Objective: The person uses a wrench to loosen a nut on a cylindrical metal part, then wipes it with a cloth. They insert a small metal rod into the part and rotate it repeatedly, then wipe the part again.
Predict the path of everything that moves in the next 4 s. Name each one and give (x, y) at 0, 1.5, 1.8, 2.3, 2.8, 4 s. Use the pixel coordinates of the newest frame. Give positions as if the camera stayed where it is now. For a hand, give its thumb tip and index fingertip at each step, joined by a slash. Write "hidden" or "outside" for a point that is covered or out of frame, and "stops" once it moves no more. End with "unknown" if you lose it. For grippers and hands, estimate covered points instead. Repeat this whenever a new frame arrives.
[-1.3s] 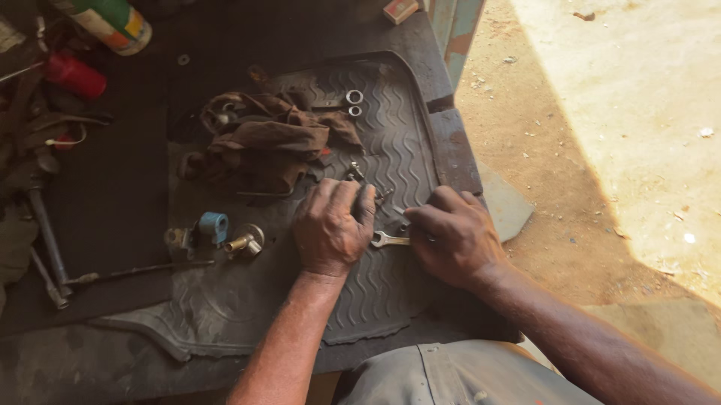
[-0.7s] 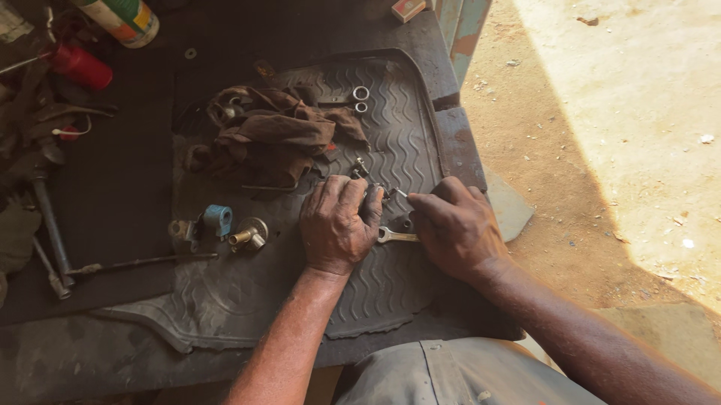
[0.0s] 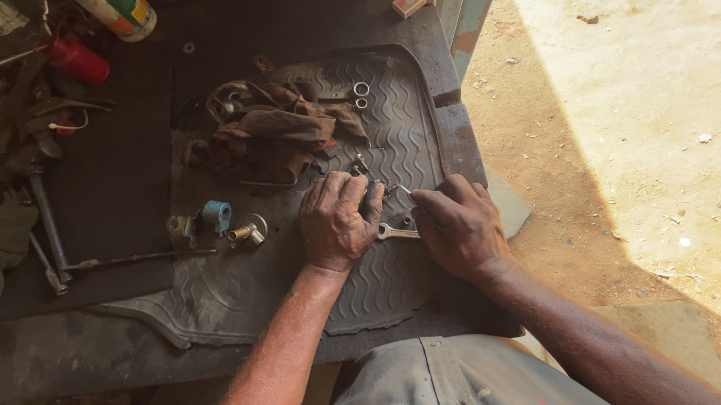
cylindrical metal solenoid: (373, 192) (373, 198) (373, 196) (364, 198) (357, 204) (362, 207)
small screwdriver with dark handle: (408, 192) (403, 201) (399, 194) (414, 176) (425, 197) (404, 199)
left hand: (382, 185)/(366, 183) (380, 184)/(365, 183) (382, 184)/(365, 186) (391, 202)/(355, 168) (371, 212)/(346, 186) (343, 187)/(337, 208)
right hand: (419, 215)/(415, 198) (413, 224)/(407, 206) (415, 216)/(405, 196) (426, 197)/(426, 177) (420, 202)/(425, 185) (418, 212)/(414, 200)

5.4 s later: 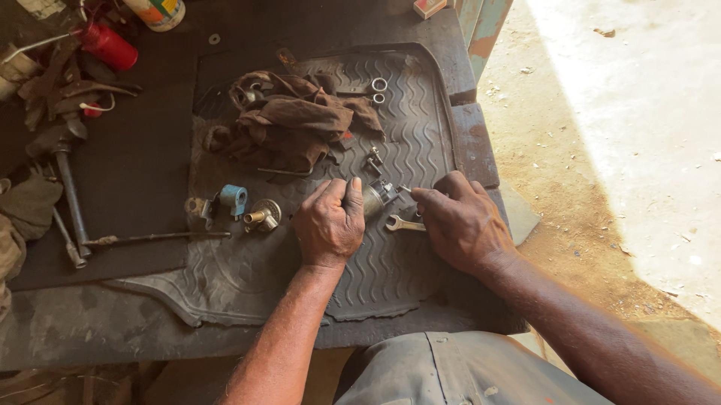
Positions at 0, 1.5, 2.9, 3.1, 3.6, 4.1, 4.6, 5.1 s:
cylindrical metal solenoid: (374, 198) (370, 206) (364, 225) (364, 225) (364, 225) (364, 225) (374, 219) (413, 226)
small screwdriver with dark handle: (409, 191) (443, 141) stops
brown cloth rag: (293, 119) (293, 119) (314, 111) (303, 100) outside (714, 160) (705, 239) (642, 268)
left hand: (356, 178)/(347, 200) (352, 182)/(341, 203) (318, 132)/(294, 105) (277, 100)/(266, 100) outside (574, 257)/(594, 206) (391, 236)/(369, 186) (428, 243)/(423, 206)
right hand: (430, 213)/(418, 198) (422, 218)/(414, 207) (423, 187)/(424, 174) (424, 189)/(425, 176) (451, 93)/(421, 96) outside (700, 177)/(677, 176) (603, 263)/(601, 274)

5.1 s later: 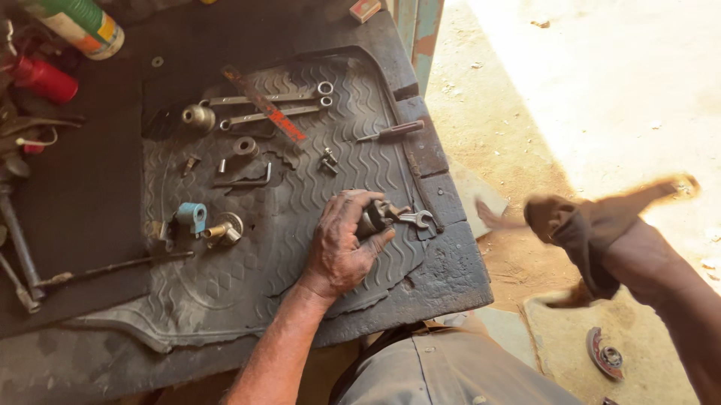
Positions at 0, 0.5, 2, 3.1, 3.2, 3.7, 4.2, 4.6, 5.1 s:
cylindrical metal solenoid: (373, 218) (372, 220) (377, 228) (364, 219) (366, 221) (335, 198) stops
brown cloth rag: (591, 231) (530, 202) (420, 219) (400, 207) (399, 203) (430, 182) (445, 209) (452, 200) (437, 213)
left hand: (391, 234)/(380, 198) (392, 233)/(379, 200) (380, 246)/(372, 210) (378, 225)/(372, 201) (379, 225)/(375, 203) (361, 199)/(350, 171) (302, 166)/(329, 152) (299, 165)/(332, 162) (285, 146)/(319, 146)
right hand: (558, 232)/(559, 242) (589, 143)/(550, 151) (415, 233)/(412, 212) (399, 212)/(395, 197) (398, 202)/(398, 183) (443, 148)/(443, 125) (333, 187)/(333, 174) (356, 215)/(357, 206) (316, 199)/(310, 184)

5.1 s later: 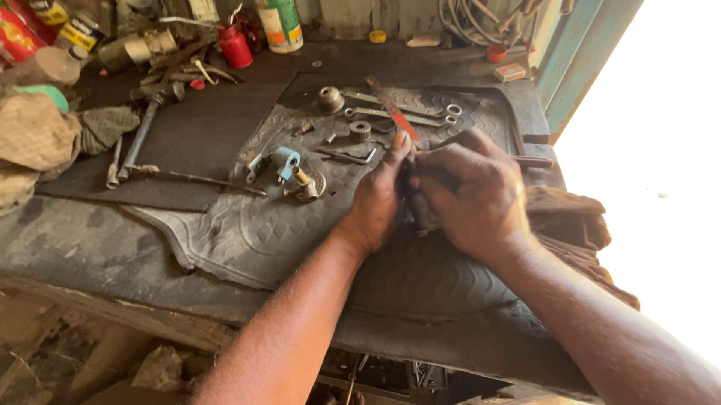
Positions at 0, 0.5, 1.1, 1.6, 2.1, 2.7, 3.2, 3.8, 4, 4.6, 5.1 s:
cylindrical metal solenoid: (418, 205) (422, 187) (428, 206) (419, 198) (427, 208) (421, 211) (427, 205) (422, 199) (423, 202) (417, 207) (406, 198)
brown cloth rag: (563, 231) (568, 232) (572, 231) (568, 231) (579, 231) (569, 230) (577, 233) (564, 226) (564, 225) (570, 227) (582, 233)
left hand: (398, 136)/(427, 156) (411, 135)/(430, 150) (435, 151)/(455, 169) (422, 143)/(440, 161) (438, 154)/(452, 169) (434, 155)/(444, 171) (436, 150)/(433, 172) (420, 145)/(427, 159) (428, 150)/(436, 165) (430, 153)/(433, 176) (408, 144)/(423, 156)
right hand: (416, 179)/(419, 158) (429, 213)/(428, 200) (441, 199)/(452, 184) (440, 202)/(437, 188) (457, 177)/(467, 169) (433, 189)/(459, 162) (467, 161)/(482, 155) (428, 227)/(435, 215) (425, 225)/(443, 217) (438, 200)/(439, 187) (451, 179)/(454, 176)

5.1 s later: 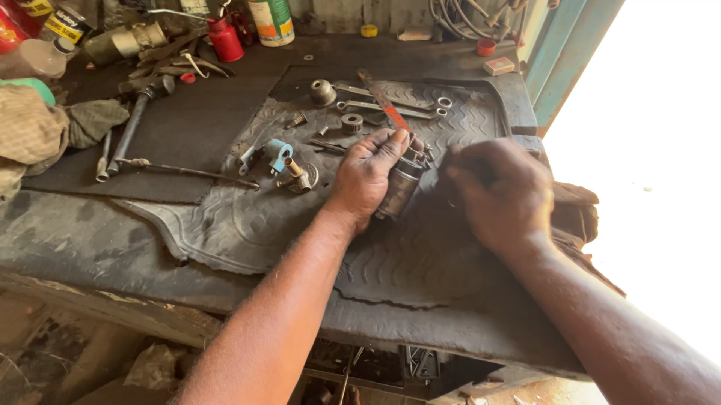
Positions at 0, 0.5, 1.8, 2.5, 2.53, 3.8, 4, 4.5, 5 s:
cylindrical metal solenoid: (399, 189) (398, 195) (403, 201) (395, 188) (395, 188) (397, 196) (396, 209) (386, 184) (396, 180)
brown cloth rag: (569, 219) (555, 214) (553, 215) (549, 219) (552, 218) (562, 218) (550, 216) (559, 216) (544, 213)
left hand: (400, 136)/(415, 148) (406, 140)/(422, 157) (405, 141)/(417, 158) (389, 120)/(398, 151) (394, 122)/(399, 150) (402, 138)/(416, 157) (404, 142)/(413, 164) (364, 112)/(379, 147) (422, 136)/(387, 154)
right hand: (442, 169)/(445, 166) (425, 197)/(419, 178) (434, 195)/(431, 187) (416, 217)/(407, 210) (423, 204)/(416, 197) (435, 165)/(447, 158) (414, 189)/(421, 177) (443, 157)/(450, 149) (405, 210)/(417, 190)

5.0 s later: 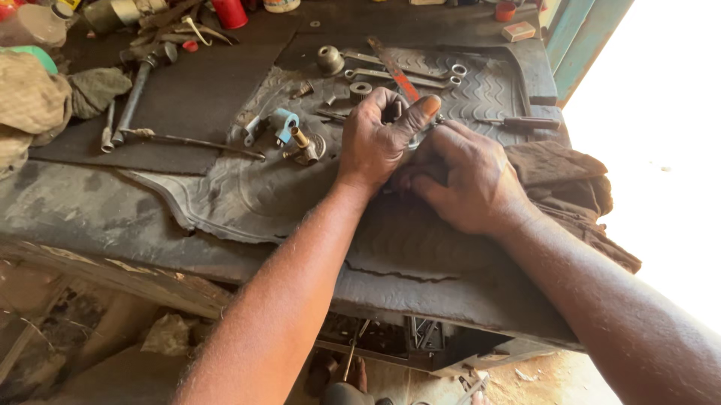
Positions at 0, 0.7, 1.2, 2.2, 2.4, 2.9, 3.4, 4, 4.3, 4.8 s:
cylindrical metal solenoid: (406, 152) (403, 153) (399, 153) (393, 153) (392, 154) (393, 155) (407, 153) (404, 150) (395, 156) (381, 146)
brown cloth rag: (561, 186) (562, 185) (562, 186) (558, 182) (559, 182) (558, 181) (563, 180) (564, 182) (560, 180) (451, 122)
left hand: (434, 104)/(397, 125) (422, 112)/(406, 119) (417, 108)/(404, 116) (420, 100)/(418, 106) (417, 98)/(418, 102) (420, 96)/(419, 105) (430, 95)/(420, 107) (418, 102)/(418, 110) (412, 93)/(415, 112) (372, 87)/(393, 95)
right hand: (414, 183)/(427, 162) (414, 170)/(439, 147) (409, 166)/(433, 145) (405, 156)/(427, 143) (401, 155)/(423, 142) (402, 155)/(419, 140) (418, 148)/(435, 139) (420, 147)/(439, 140) (417, 147)/(432, 143) (440, 83)/(457, 77)

